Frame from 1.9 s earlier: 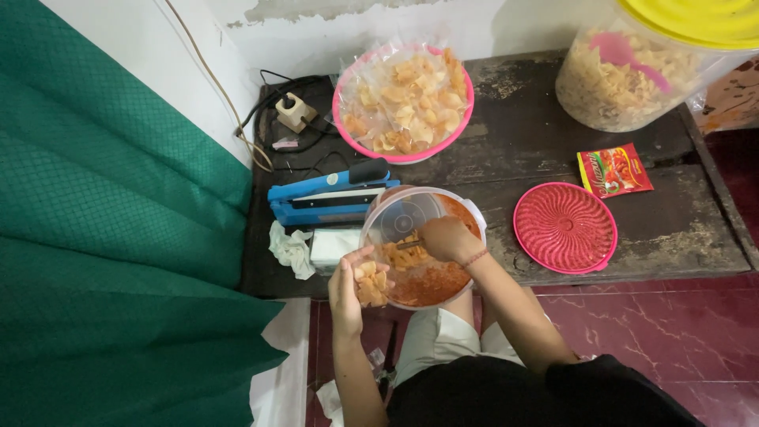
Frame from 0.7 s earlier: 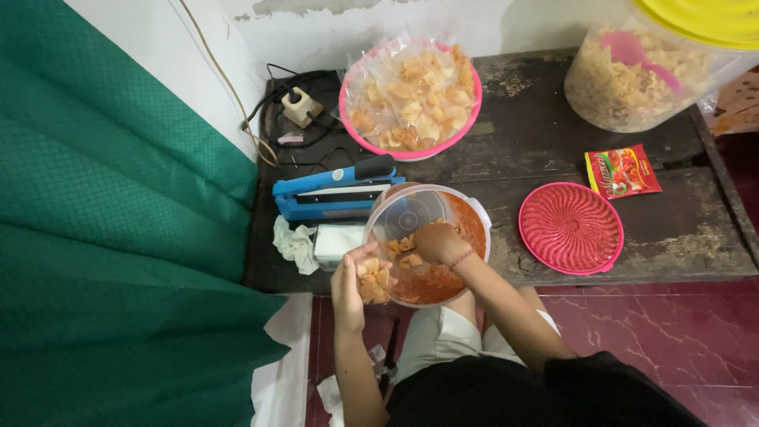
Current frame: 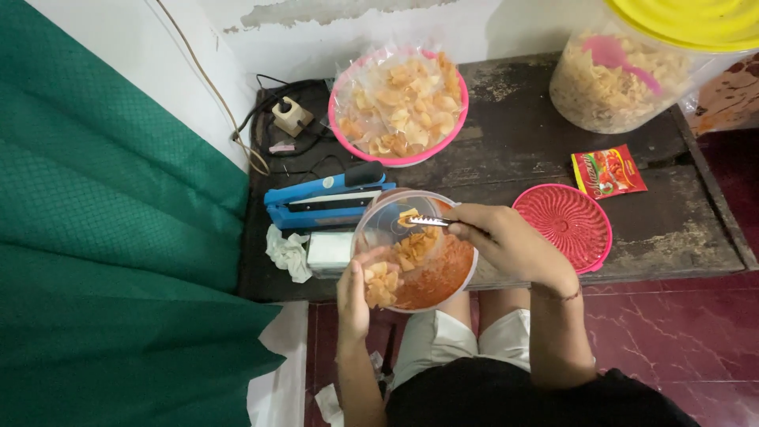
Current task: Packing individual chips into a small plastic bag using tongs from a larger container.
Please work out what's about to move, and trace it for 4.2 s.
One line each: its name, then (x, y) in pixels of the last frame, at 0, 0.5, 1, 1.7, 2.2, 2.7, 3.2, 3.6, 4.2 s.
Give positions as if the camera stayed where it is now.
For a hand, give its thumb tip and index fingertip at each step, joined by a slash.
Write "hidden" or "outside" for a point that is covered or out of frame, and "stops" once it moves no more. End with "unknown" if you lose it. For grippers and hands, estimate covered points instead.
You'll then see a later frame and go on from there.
metal tongs with black handle: (434, 222) (432, 236) (431, 237) (431, 240) (430, 243) (434, 238) (411, 251) (403, 250) (468, 248)
small plastic bag of chips: (379, 281) (397, 280) (395, 279) (395, 278) (396, 277) (394, 278) (369, 267) (363, 273) (357, 272)
seasoned chip: (408, 218) (402, 231) (400, 235) (400, 240) (398, 242) hidden hidden hidden hidden
left hand: (348, 261)/(380, 248) (371, 264)/(398, 248) (374, 263)/(400, 247) (378, 265)/(405, 252) (376, 267)/(399, 252) (372, 263)/(395, 248) (377, 264)/(358, 241) (352, 260)/(352, 255) (343, 255)/(345, 250)
right hand: (442, 223)/(432, 222) (441, 237)/(430, 246) (439, 239)/(426, 245) (433, 243)/(429, 254) (433, 246)/(427, 255) (436, 243)/(430, 247) (411, 259)/(425, 252) (401, 253)/(404, 243) (470, 230)/(464, 198)

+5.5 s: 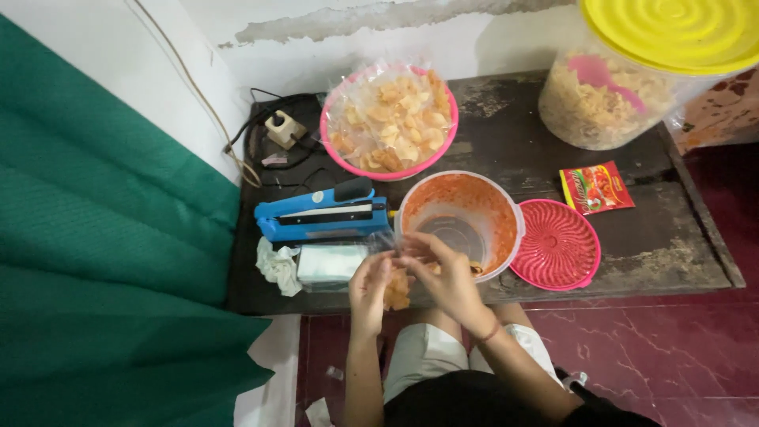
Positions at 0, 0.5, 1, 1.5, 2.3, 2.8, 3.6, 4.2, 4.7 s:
small plastic bag of chips: (393, 280) (348, 274) (338, 240) (333, 239) (331, 241) (330, 241) (330, 241) (327, 237) (325, 235)
left hand: (388, 258)/(395, 250) (331, 247)/(345, 244) (334, 217)/(340, 218) (324, 214)/(332, 222) (326, 213)/(336, 218) (323, 214)/(333, 219) (323, 214)/(333, 222) (322, 195)/(331, 224) (322, 190)/(322, 226)
right hand: (394, 260)/(399, 233) (355, 247)/(347, 242) (350, 214)/(343, 207) (345, 217)/(341, 209) (367, 223)/(360, 183) (369, 227)/(363, 185) (371, 232)/(369, 189) (374, 229)/(371, 191) (377, 230)/(373, 194)

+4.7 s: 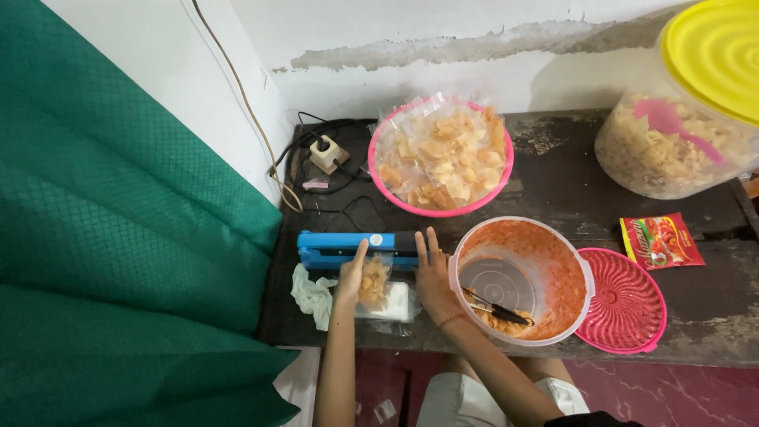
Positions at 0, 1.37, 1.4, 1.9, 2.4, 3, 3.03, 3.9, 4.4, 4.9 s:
small plastic bag of chips: (374, 281) (372, 288) (372, 287) (367, 275) (370, 274) (369, 272) (369, 273) (440, 320) (473, 290) (454, 175)
left hand: (375, 233)/(370, 271) (368, 239)/(367, 272) (368, 237)/(367, 273) (378, 257)/(375, 253) (378, 258)/(373, 251) (376, 252)/(371, 245) (379, 255)/(373, 247) (460, 334)/(441, 301) (467, 299)/(457, 281) (443, 188)/(427, 169)
right hand: (418, 270)/(419, 234) (418, 267)/(413, 227) (419, 266)/(413, 225) (408, 274)/(402, 236) (412, 304)/(410, 271) (414, 306)/(414, 272) (413, 306)/(413, 272) (465, 300)/(469, 274) (494, 303)/(505, 259) (478, 182)/(477, 172)

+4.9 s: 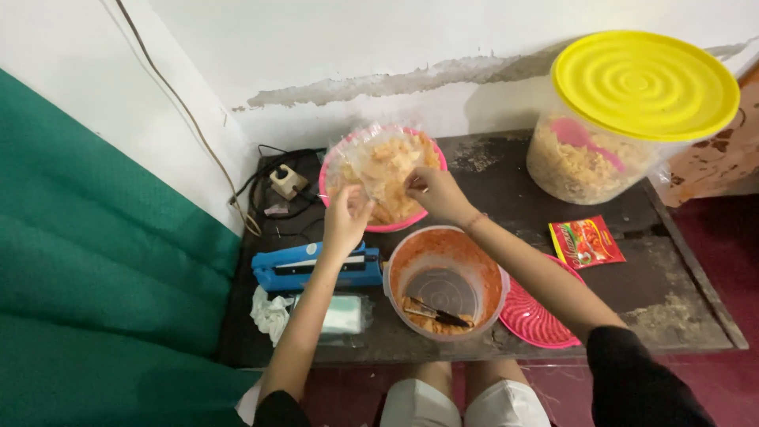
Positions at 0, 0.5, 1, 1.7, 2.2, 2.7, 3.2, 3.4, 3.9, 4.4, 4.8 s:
small plastic bag of chips: (384, 190) (365, 198) (369, 199) hidden hidden hidden hidden hidden hidden hidden hidden
small empty clear plastic bag: hidden hidden hidden hidden hidden hidden hidden hidden (357, 312) (365, 314) (367, 326)
left hand: (375, 202)/(361, 187) (357, 202)/(349, 201) (363, 203)/(358, 196) (390, 218)/(392, 215) (395, 231)/(396, 208) (346, 324)/(337, 298) (330, 310)/(312, 299) (327, 313)/(308, 302) (331, 313)/(317, 300) (348, 314)/(338, 295) (346, 319)/(347, 306)
right hand: (406, 195)/(406, 187) (378, 197)/(376, 197) (378, 196)/(382, 194) (388, 222)/(383, 210) (391, 235)/(377, 205) (345, 333)/(337, 293) (371, 316)/(372, 290) (358, 311)/(370, 285) (362, 311)/(370, 287) (372, 328)/(376, 307) (367, 344)/(375, 323)

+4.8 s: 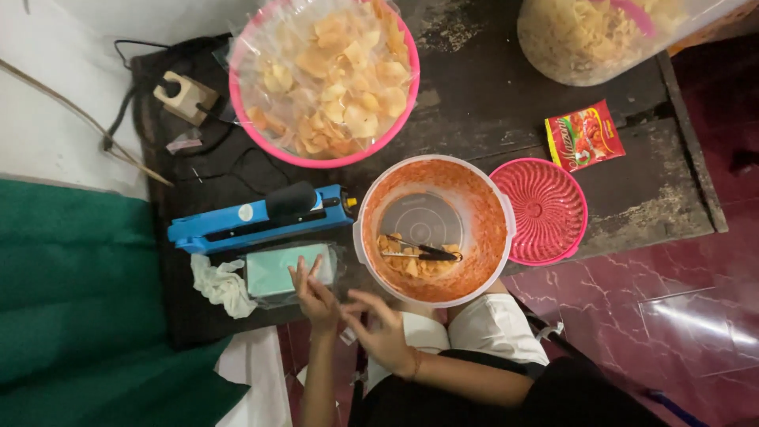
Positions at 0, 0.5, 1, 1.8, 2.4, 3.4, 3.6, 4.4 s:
small empty clear plastic bag: (340, 297) (395, 288) (455, 304) (495, 350) (512, 381) (438, 352) (375, 313) (344, 297)
left hand: (311, 278)/(310, 259) (336, 295)/(326, 298) (452, 309)/(449, 298) (494, 339)/(492, 328) (534, 377)/(553, 357) (451, 347)/(454, 338) (388, 324)/(396, 319) (388, 293)/(365, 298)
right hand: (344, 317)/(349, 292) (411, 304)/(412, 276) (478, 305)/(464, 293) (504, 351)/(513, 350) (529, 384)/(533, 382) (531, 329)/(514, 308) (507, 270)/(548, 210) (494, 266)/(512, 219)

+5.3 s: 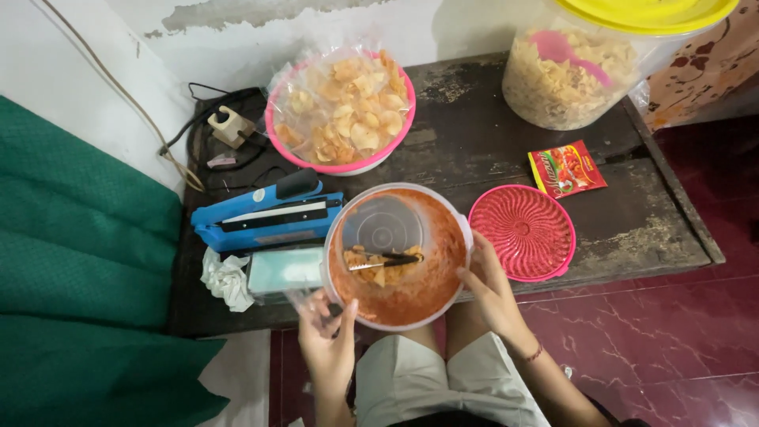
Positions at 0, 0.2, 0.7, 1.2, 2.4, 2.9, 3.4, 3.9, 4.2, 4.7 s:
metal tongs with black handle: (385, 260) (385, 260) (385, 260) (326, 269) (337, 275) (346, 281) (336, 278) hidden hidden hidden
clear round tub with orange seasoning: (397, 255) (376, 268) (364, 264) (359, 265) (364, 264) (367, 258) (362, 260) stops
small empty clear plastic bag: (311, 307) (292, 326) (283, 320) (284, 322) (285, 313) (288, 315) (275, 330) (287, 335) (324, 319) (305, 328)
left hand: (351, 306)/(336, 305) (335, 322)/(316, 316) (321, 316)/(305, 328) (314, 314)/(301, 323) (312, 321)/(305, 330) (313, 314)/(301, 330) (305, 329)/(296, 340) (311, 349)/(317, 339) (333, 335)/(354, 334) (313, 340)/(332, 339)
right hand: (458, 270)/(467, 231) (440, 277)/(444, 239) (430, 270)/(446, 227) (371, 260)/(371, 265) (373, 263)/(360, 238) (378, 267)/(372, 254) (371, 260)/(373, 252) (365, 255)/(376, 266) (358, 272)/(370, 270) (356, 264)/(372, 267)

